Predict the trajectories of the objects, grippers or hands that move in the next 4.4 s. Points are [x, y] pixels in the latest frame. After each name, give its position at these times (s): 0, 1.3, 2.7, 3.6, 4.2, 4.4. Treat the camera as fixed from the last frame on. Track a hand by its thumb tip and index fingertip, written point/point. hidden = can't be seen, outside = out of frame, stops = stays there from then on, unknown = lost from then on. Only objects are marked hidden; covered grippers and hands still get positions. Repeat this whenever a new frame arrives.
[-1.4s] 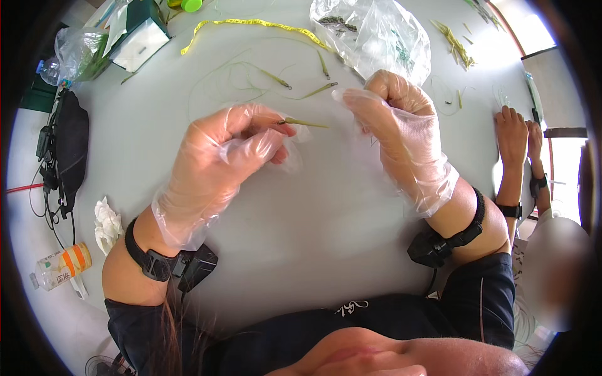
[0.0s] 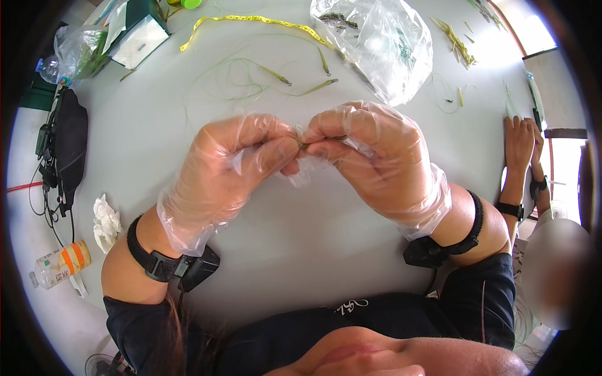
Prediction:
green sleeved fishing leader with metal swivel: [315, 142] [304, 147] [302, 128] [215, 92] hidden hidden
left hand: [293, 147]/[296, 148] [289, 148]/[295, 153] [292, 145]/[289, 138] [231, 121]/[243, 122] [237, 98]/[247, 88] [219, 83]/[239, 84]
right hand: [317, 149]/[316, 138] [318, 153]/[318, 139] [361, 211]/[355, 157] [512, 135]/[514, 138] [410, 202]/[408, 190] [482, 85]/[476, 80]

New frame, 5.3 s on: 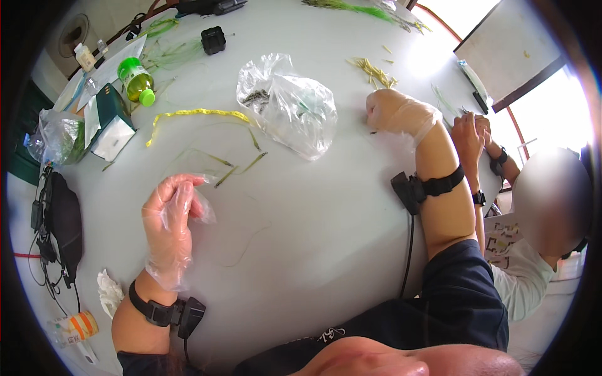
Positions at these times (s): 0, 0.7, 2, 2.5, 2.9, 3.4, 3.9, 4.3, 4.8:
green sleeved fishing leader with metal swivel: hidden hidden [229, 210] [199, 203] [175, 196] stops
olive green tube sleeve: hidden hidden hidden hidden [277, 172] [276, 174] [273, 173] [268, 190] [267, 198]
metal swivel with thin green line: [373, 133] hidden [270, 289] stops
left hand: [188, 184]/[200, 182] [192, 184]/[202, 184] [239, 222]/[238, 196] [228, 211]/[223, 222] [212, 261]/[217, 269] [245, 230]/[250, 233] [232, 232]/[238, 244] [233, 232]/[238, 241] [238, 238]/[240, 249]
right hand: [378, 123]/[377, 119] [378, 123]/[375, 121] [259, 210]/[256, 212] [264, 224]/[259, 226] [281, 173]/[271, 179] [282, 179]/[274, 174] [279, 175]/[271, 176] [273, 187]/[264, 187] [269, 197]/[265, 196]

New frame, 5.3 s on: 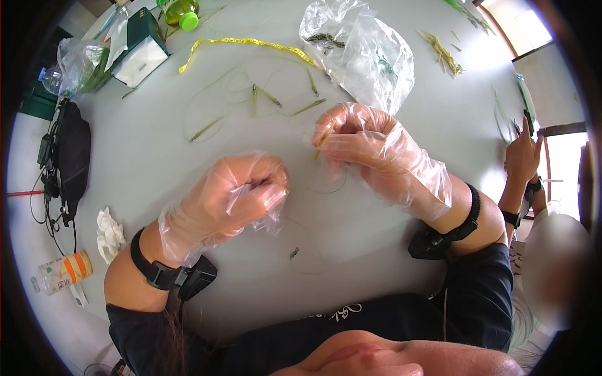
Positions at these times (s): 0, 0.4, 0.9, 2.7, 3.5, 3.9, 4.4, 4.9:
olive green tube sleeve: [321, 147] [318, 151] [312, 157] [307, 156] [302, 153] [300, 152] [276, 130] [279, 142]
left hand: [276, 191]/[280, 202] [278, 189]/[283, 199] [296, 183]/[293, 187] [295, 182]/[301, 188] [293, 172]/[291, 180] [289, 169]/[287, 178] [266, 145]/[268, 158] [268, 155]/[267, 166]
right hand: [328, 146]/[317, 145] [325, 150]/[314, 148] [317, 159]/[307, 156] [314, 163]/[305, 153] [311, 164]/[298, 151] [356, 113]/[331, 119] [348, 123]/[351, 114] [379, 132]/[364, 165]

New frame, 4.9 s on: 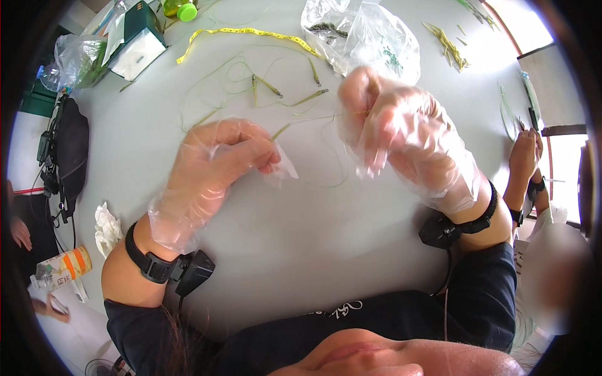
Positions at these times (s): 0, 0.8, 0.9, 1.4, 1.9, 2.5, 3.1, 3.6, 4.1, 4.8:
olive green tube sleeve: [279, 133] [302, 171] [301, 164] [304, 160] [303, 160] [302, 161] [302, 160] [304, 164] [301, 164] [299, 162]
left hand: [267, 147]/[267, 158] [291, 163]/[292, 180] [286, 156]/[291, 174] [287, 164]/[285, 169] [283, 171]/[287, 158] [284, 165]/[288, 149] [278, 158]/[282, 141] [275, 170]/[277, 155] [280, 165]/[281, 154] [283, 158]/[277, 145]
right hand: [387, 123]/[370, 158] [326, 177]/[328, 169] [326, 171]/[327, 166] [332, 168]/[331, 163] [328, 167]/[324, 158] [327, 171]/[324, 163] [327, 170]/[324, 163] [323, 170]/[321, 163] [325, 170]/[324, 164] [319, 171]/[320, 170]

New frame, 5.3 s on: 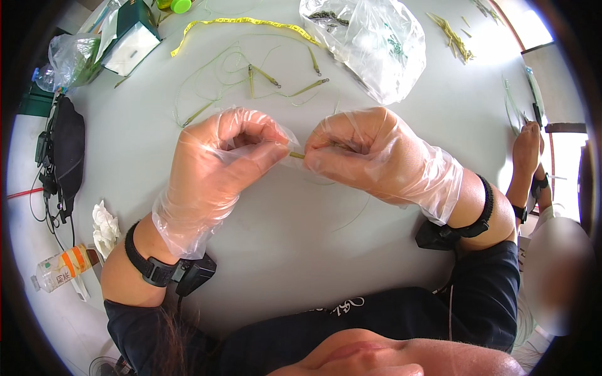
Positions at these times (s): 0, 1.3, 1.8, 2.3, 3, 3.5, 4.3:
olive green tube sleeve: [297, 155] [299, 146] [299, 148] [300, 150] [301, 149] [301, 160] [304, 144]
left hand: [281, 152]/[276, 139] [284, 156]/[286, 144] [279, 149]/[284, 141] [282, 149]/[279, 153] [275, 155]/[282, 151] [287, 164]/[290, 158] [293, 170]/[299, 137]
right hand: [314, 164]/[318, 164] [320, 155]/[319, 157] [319, 157]/[317, 156] [320, 156]/[319, 155] [322, 157]/[325, 155] [322, 166]/[312, 160] [321, 151]/[315, 147]

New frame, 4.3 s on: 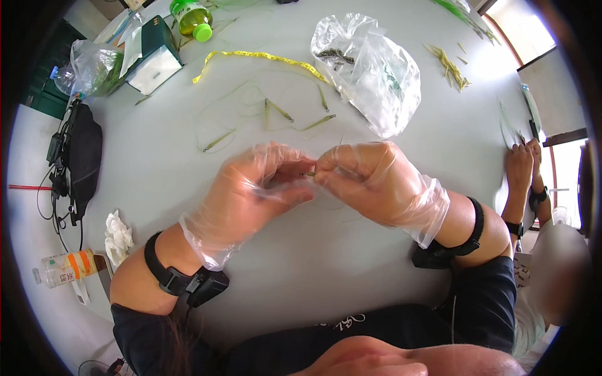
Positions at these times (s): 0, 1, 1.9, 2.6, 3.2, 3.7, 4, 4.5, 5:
olive green tube sleeve: [313, 173] [313, 182] hidden [316, 191] [318, 183] [314, 192] [319, 178] [320, 180] [315, 183]
left hand: [303, 195]/[309, 166] [295, 181]/[293, 167] [306, 212]/[311, 211] [300, 205]/[301, 212] [300, 196]/[303, 195] [300, 201]/[303, 199] [290, 184]/[300, 179] [300, 190]/[304, 178] [296, 191]/[298, 179]
right hand: [328, 180]/[323, 176] [325, 189]/[353, 198] [324, 199]/[355, 203] [334, 169]/[378, 173] [362, 146]/[346, 173] [332, 189]/[325, 183] [338, 183]/[337, 179] [336, 182]/[336, 179] [333, 190]/[334, 187]

